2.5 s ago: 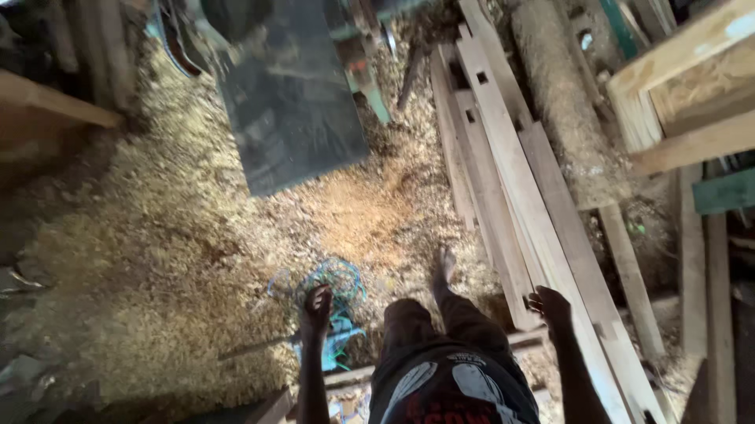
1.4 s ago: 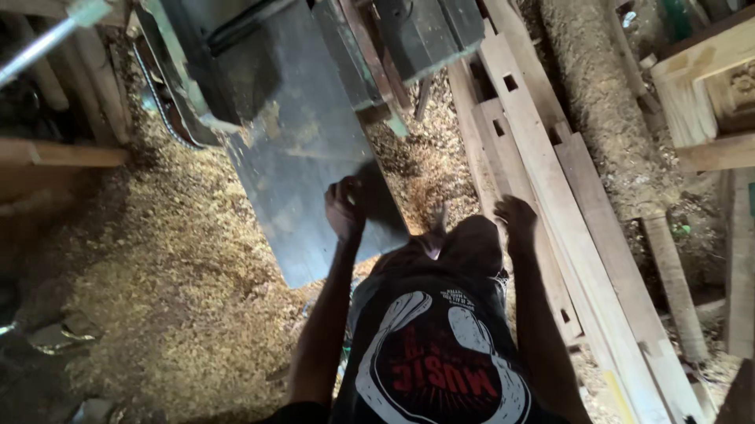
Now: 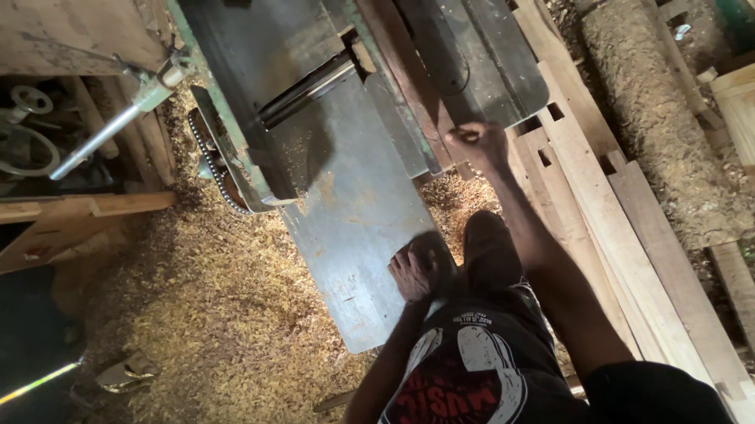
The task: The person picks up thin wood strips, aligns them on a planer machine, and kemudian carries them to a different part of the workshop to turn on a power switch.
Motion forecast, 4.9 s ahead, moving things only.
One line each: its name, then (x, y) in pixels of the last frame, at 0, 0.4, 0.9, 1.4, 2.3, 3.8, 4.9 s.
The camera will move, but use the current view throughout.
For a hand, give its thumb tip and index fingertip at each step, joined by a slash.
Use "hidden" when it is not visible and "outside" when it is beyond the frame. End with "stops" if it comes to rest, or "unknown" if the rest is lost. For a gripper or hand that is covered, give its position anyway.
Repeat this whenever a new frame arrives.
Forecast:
thin reddish-brown wood strip: (410, 68) (415, 83) (412, 98) (412, 101) (421, 118) stops
left hand: (433, 254)/(414, 243) (429, 252)/(410, 245) (421, 249)/(404, 241) (418, 249)/(402, 242) (414, 251)/(399, 242) (417, 253)/(401, 244) (419, 255)/(404, 244)
right hand: (449, 135)/(457, 131) (451, 156)/(459, 149) (450, 172)/(456, 166) (451, 175)/(456, 171) (442, 182)/(456, 167) (466, 163)/(470, 159) (463, 162)/(462, 161)

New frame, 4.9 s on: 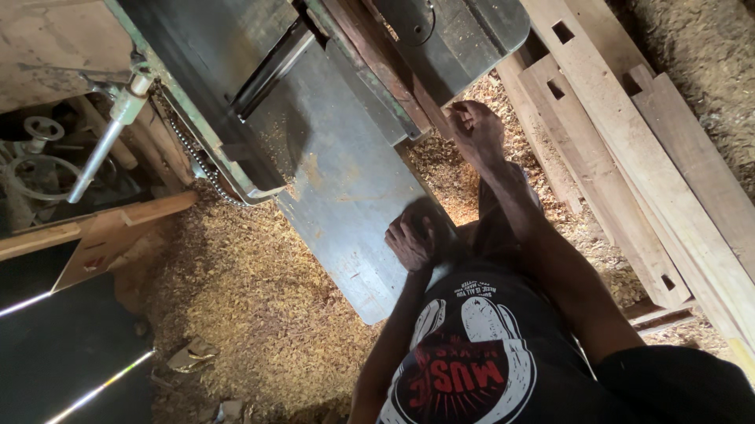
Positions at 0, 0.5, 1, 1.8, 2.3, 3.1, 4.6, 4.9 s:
thin reddish-brown wood strip: (403, 68) (397, 54) (364, 9) outside (415, 15) (434, 45) (434, 25) (457, 12)
left hand: (425, 218)/(407, 210) (426, 216)/(408, 209) (430, 212)/(411, 206) (433, 206)/(409, 200) (432, 203)/(409, 198) (436, 199)/(412, 193) (441, 194)/(422, 191) (442, 188)/(421, 185)
right hand: (453, 111)/(452, 109) (440, 86)/(441, 88) (384, 40)/(402, 24) (365, 74)/(372, 59) (435, 96)/(435, 105) (480, 122)/(466, 139) (483, 136)/(470, 140) (507, 131)/(501, 137)

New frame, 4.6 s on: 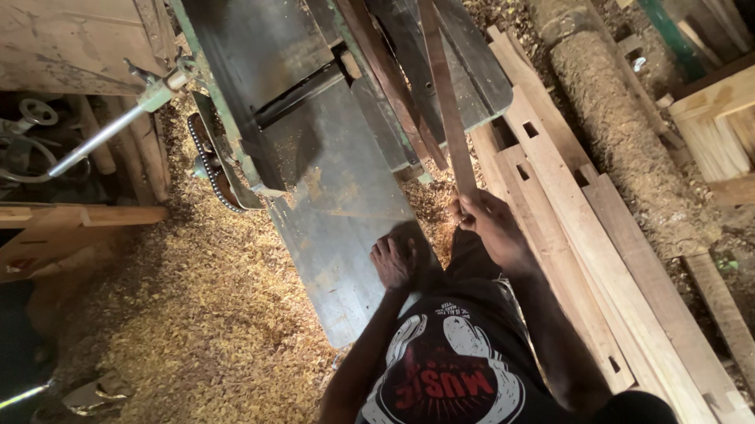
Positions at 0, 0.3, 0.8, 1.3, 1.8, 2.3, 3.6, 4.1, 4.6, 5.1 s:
thin reddish-brown wood strip: (447, 100) (463, 96) (463, 92) (464, 99) (465, 76) (460, 85) (561, 248) (520, 205) (528, 201) (577, 206)
thin tapered wood strip: hidden hidden hidden hidden hidden hidden (476, 126) (478, 67) (536, 71) (694, 155)
left hand: (411, 242)/(395, 235) (413, 236)/(395, 229) (415, 233)/(396, 225) (412, 232)/(394, 225) (411, 237)/(394, 229) (410, 236)/(392, 230) (493, 242)/(488, 235) (452, 113)/(438, 95) (495, 135)/(483, 139) (568, 246)/(567, 231)
right hand: (467, 198)/(453, 199) (483, 200)/(475, 204) (483, 193)/(478, 197) (479, 177)/(478, 181) (482, 169)/(476, 172) (479, 173)/(484, 166) (539, 314)/(530, 309) (510, 284)/(507, 282) (512, 281)/(512, 277) (554, 314)/(532, 316)

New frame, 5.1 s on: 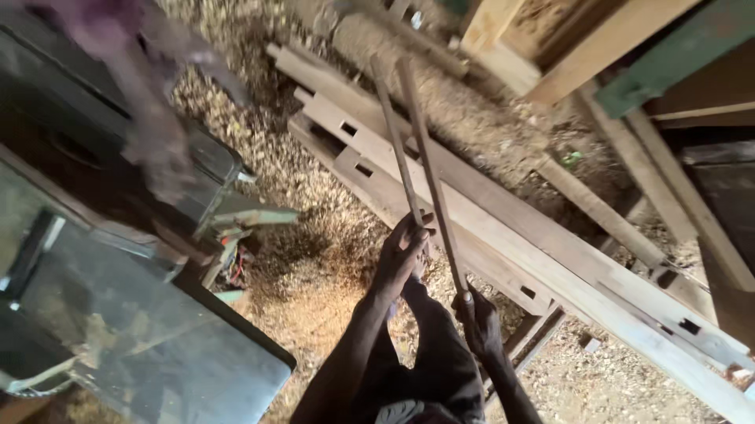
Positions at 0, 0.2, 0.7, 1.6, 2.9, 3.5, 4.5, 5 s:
thin reddish-brown wood strip: (432, 177) (426, 173) (421, 149) (410, 222) (335, 284) (327, 286) (345, 250) (386, 275)
thin tapered wood strip: (396, 141) (397, 158) (375, 166) outside outside outside outside outside
left hand: (426, 235)/(426, 214) (432, 242)/(433, 217) (432, 252)/(433, 223) (359, 263)/(366, 237) (334, 311)/(328, 264) (302, 290)/(293, 243) (329, 311)/(323, 271) (369, 348)/(354, 323)
right hand: (468, 292)/(458, 300) (461, 302)/(459, 280) (449, 308)/(447, 284) (431, 317)/(406, 300) (473, 362)/(443, 319) (434, 364)/(454, 340) (462, 376)/(446, 346) (428, 387)/(443, 360)

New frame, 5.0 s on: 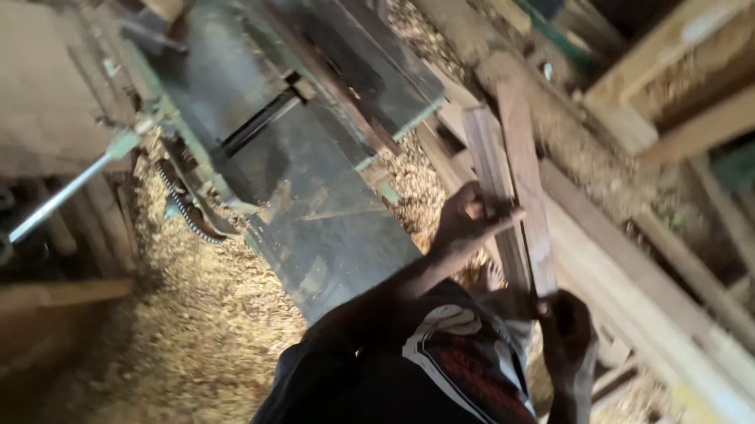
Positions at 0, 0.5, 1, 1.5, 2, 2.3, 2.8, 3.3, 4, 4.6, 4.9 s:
thin reddish-brown wood strip: (527, 188) (528, 194) (549, 160) (453, 155) (472, 147) (466, 150) (451, 154) (458, 176) (435, 196) (510, 174) (443, 111)
thin tapered wood strip: (500, 212) (498, 237) (516, 219) (443, 191) (462, 194) (452, 196) (437, 195) (446, 200) (440, 220) (499, 209) (447, 155)
left hand: (517, 215)/(505, 204) (511, 218)/(511, 207) (538, 196)/(535, 192) (445, 176)/(443, 162) (447, 173)/(466, 159) (443, 166)/(463, 149) (425, 174)/(453, 159) (430, 137)/(450, 146) (427, 174)/(437, 181) (393, 194)/(385, 185) (369, 221)/(355, 211)
right hand: (544, 309)/(559, 294) (523, 315)/(541, 304) (537, 296)/(542, 280) (468, 269)/(490, 254) (468, 258)/(494, 242) (468, 259)/(488, 243) (465, 269)/(488, 247) (463, 269)/(487, 244) (468, 282)/(483, 252) (490, 251)/(491, 242) (439, 194)/(448, 185)

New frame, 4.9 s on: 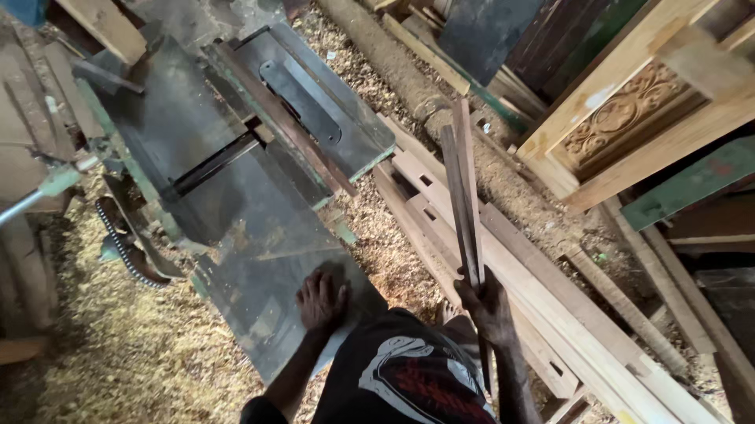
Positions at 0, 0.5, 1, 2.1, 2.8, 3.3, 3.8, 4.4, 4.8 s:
thin reddish-brown wood strip: (470, 194) (435, 229) (442, 230) (423, 257) (403, 301) (362, 298) (359, 298) (355, 296) (361, 296)
thin tapered wood strip: (467, 241) (434, 246) (439, 251) (427, 273) (418, 318) (379, 314) (382, 312) (388, 314) (398, 312)
left hand: (345, 287)/(328, 273) (349, 286)/(331, 272) (349, 289)/(331, 276) (355, 294)/(339, 281) (355, 304)/(339, 295) (313, 262)/(335, 267) (310, 266)/(309, 264) (309, 269)/(300, 265) (311, 273)/(304, 270)
right hand: (457, 283)/(463, 272) (441, 306)/(453, 300) (443, 305)/(456, 303) (442, 330)/(450, 319) (432, 355)/(441, 346) (415, 358)/(411, 344) (401, 335)/(400, 312) (398, 328)/(397, 313) (399, 320)/(398, 303)

